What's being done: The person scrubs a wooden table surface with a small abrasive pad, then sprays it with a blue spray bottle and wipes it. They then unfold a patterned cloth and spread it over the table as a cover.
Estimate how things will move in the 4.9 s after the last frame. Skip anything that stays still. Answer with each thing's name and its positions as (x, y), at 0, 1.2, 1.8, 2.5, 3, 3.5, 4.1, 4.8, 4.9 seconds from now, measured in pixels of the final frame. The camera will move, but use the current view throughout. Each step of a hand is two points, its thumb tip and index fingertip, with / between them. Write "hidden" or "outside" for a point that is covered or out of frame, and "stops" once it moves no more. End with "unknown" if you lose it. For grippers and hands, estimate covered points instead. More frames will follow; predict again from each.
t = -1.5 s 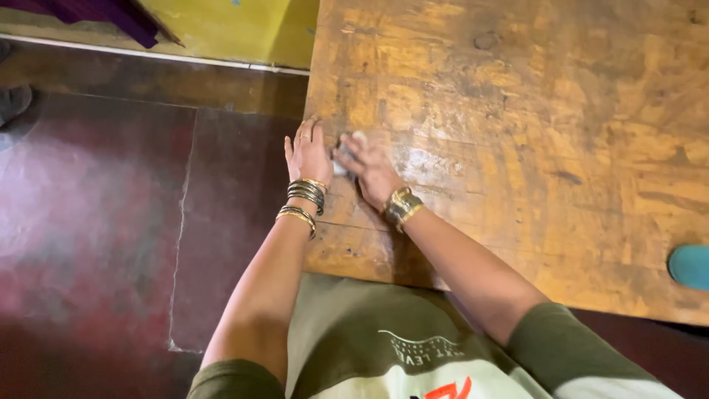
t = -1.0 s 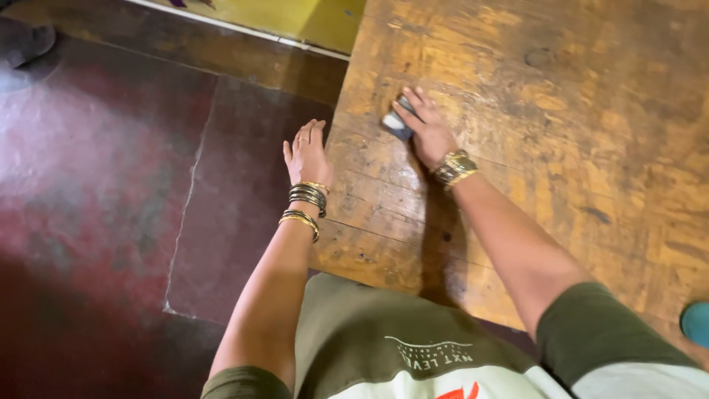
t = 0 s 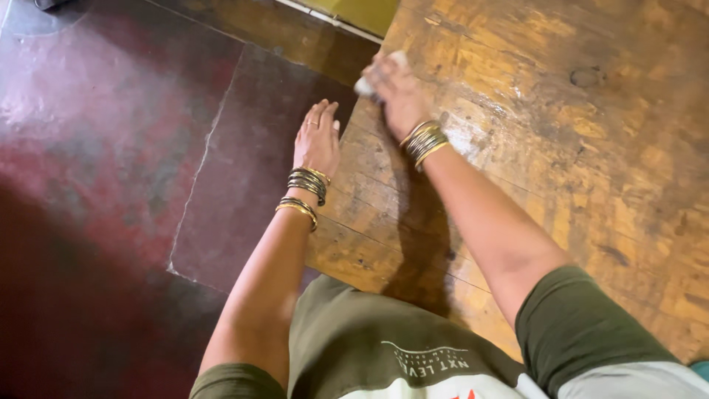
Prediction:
small grey-white scrub pad: (379, 76) (491, 178) (451, 142) (478, 111) (631, 154) (511, 121) (567, 56) (646, 84) (630, 47)
left hand: (334, 124)/(333, 104) (423, 120)/(428, 83) (434, 120)/(436, 77) (433, 114)/(437, 74) (447, 90)/(447, 48) (455, 76)/(453, 34) (466, 75)/(461, 33) (460, 71)/(462, 31) (460, 68)/(462, 28)
right hand: (387, 89)/(367, 72) (500, 188)/(485, 166) (458, 162)/(448, 134) (482, 130)/(472, 100) (628, 166)/(653, 141) (519, 138)/(511, 111) (567, 70)/(579, 41) (643, 105)/(665, 71) (621, 67)/(639, 30)

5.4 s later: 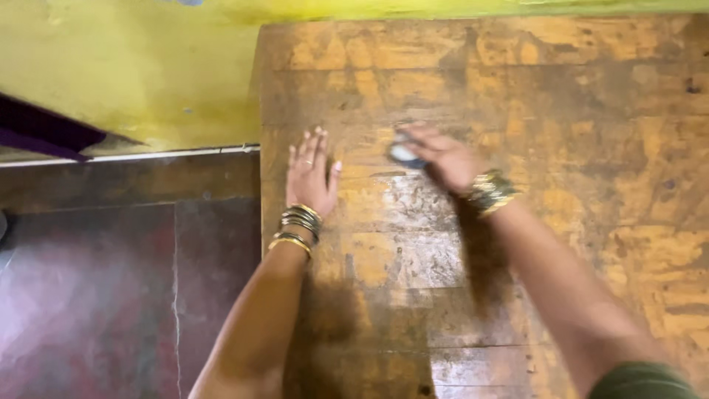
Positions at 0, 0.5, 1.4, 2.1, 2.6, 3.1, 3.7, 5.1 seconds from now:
small grey-white scrub pad: (409, 149) (490, 57) (552, 36) (324, 29) (267, 49) (278, 116) (273, 63) (336, 173)
left hand: (335, 162)/(321, 130) (339, 143)/(315, 107) (329, 138)/(309, 107) (320, 138)/(305, 103) (313, 137)/(298, 102) (270, 146)/(242, 129) (276, 148)/(249, 131) (298, 258)/(262, 236)
right hand: (428, 156)/(405, 137) (497, 51)/(493, 44) (554, 33)/(571, 15) (334, 47)/(319, 18) (287, 58)/(256, 47) (298, 117)/(266, 119) (294, 69)/(263, 59) (343, 181)/(332, 171)

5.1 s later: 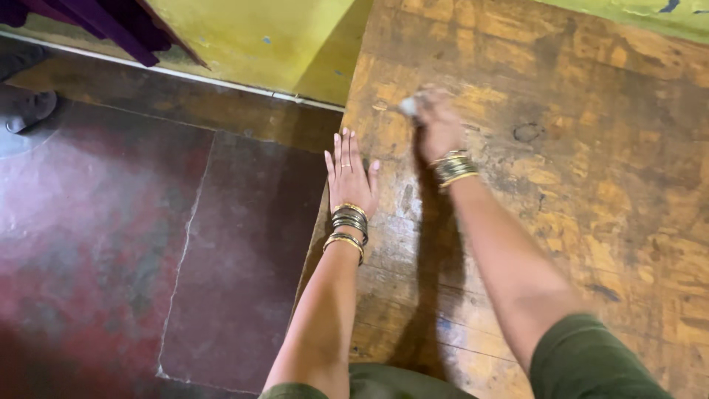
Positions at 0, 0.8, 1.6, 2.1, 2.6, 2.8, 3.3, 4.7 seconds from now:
small grey-white scrub pad: (419, 105) (461, 78) (455, 84) (393, 214) (427, 152) (347, 212) (555, 235) (402, 285)
left hand: (375, 161)/(349, 133) (376, 163)/(359, 135) (370, 163)/(352, 130) (358, 173)/(337, 144) (340, 245)/(319, 213) (339, 248)/(317, 215) (353, 250)/(327, 216) (344, 249)/(335, 217)
right hand: (422, 115)/(416, 102) (466, 82)/(461, 66) (460, 93)/(454, 72) (410, 222)/(386, 211) (429, 164)/(426, 152) (363, 225)/(343, 211) (552, 251)/(557, 224) (418, 297)/(401, 279)

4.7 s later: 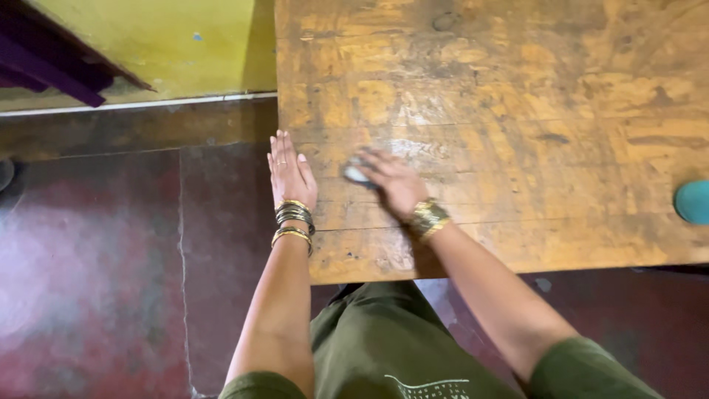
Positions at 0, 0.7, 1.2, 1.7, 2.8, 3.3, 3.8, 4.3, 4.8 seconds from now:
small grey-white scrub pad: (360, 170) (346, 177) (482, 153) (328, 233) (530, 241) (357, 272) (472, 259) (292, 247) (313, 313)
left hand: (301, 157)/(285, 132) (322, 174)/(306, 146) (317, 180)/(303, 153) (304, 185)/(291, 159) (367, 254)/(351, 224) (347, 268)/(332, 238) (297, 284)/(280, 254) (255, 302)/(240, 271) (260, 301)/(245, 270)
right hand: (378, 178)/(356, 163) (360, 197)/(335, 178) (484, 166)/(474, 145) (358, 247)/(322, 236) (539, 259)/(525, 236) (370, 294)/(345, 275) (476, 276)/(471, 243) (307, 265)/(279, 245) (341, 320)/(299, 318)

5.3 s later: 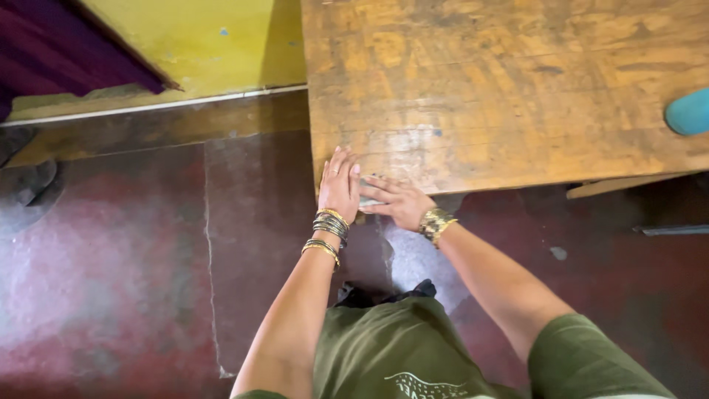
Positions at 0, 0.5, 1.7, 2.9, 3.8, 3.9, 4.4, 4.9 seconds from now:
small grey-white scrub pad: (371, 193) (435, 194) (552, 152) (564, 119) (583, 72) (624, 65) (510, 74) (614, 43)
left hand: (355, 167)/(355, 156) (408, 160)/(409, 152) (492, 169)/(485, 155) (557, 98)/(551, 82) (548, 47)/(542, 39) (542, 46)/(537, 39) (521, 35)/(514, 27) (518, 30)/(508, 25)
right hand: (391, 209)/(363, 206) (455, 208)/(433, 205) (548, 159)/(546, 146) (573, 129)/(569, 113) (594, 89)/(586, 73) (628, 85)/(627, 60) (506, 84)/(496, 70) (605, 55)/(612, 34)

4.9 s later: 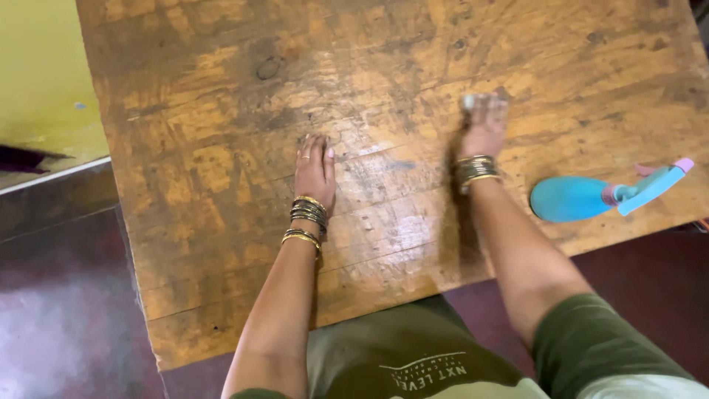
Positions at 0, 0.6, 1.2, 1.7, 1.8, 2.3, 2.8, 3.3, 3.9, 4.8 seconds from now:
small grey-white scrub pad: (479, 106) (423, 95) (321, 110) (483, 57) (445, 51) (358, 50) (404, 21) (362, 14) (292, 18) outside
left hand: (330, 151)/(324, 137) (323, 132)/(306, 109) (321, 120)/(301, 97) (328, 113)/(310, 91) (327, 110)/(309, 89) (312, 86)/(291, 66) (308, 80)/(282, 59) (304, 83)/(277, 54) (300, 85)/(273, 63) (255, 44)/(231, 29)
right hand: (471, 122)/(475, 96) (434, 102)/(426, 88) (329, 124)/(314, 107) (477, 76)/(481, 44) (444, 74)/(445, 45) (377, 63)/(359, 40) (404, 38)/(412, 13) (374, 22)/(364, 8) (303, 28)/(290, 15) (343, 3)/outside

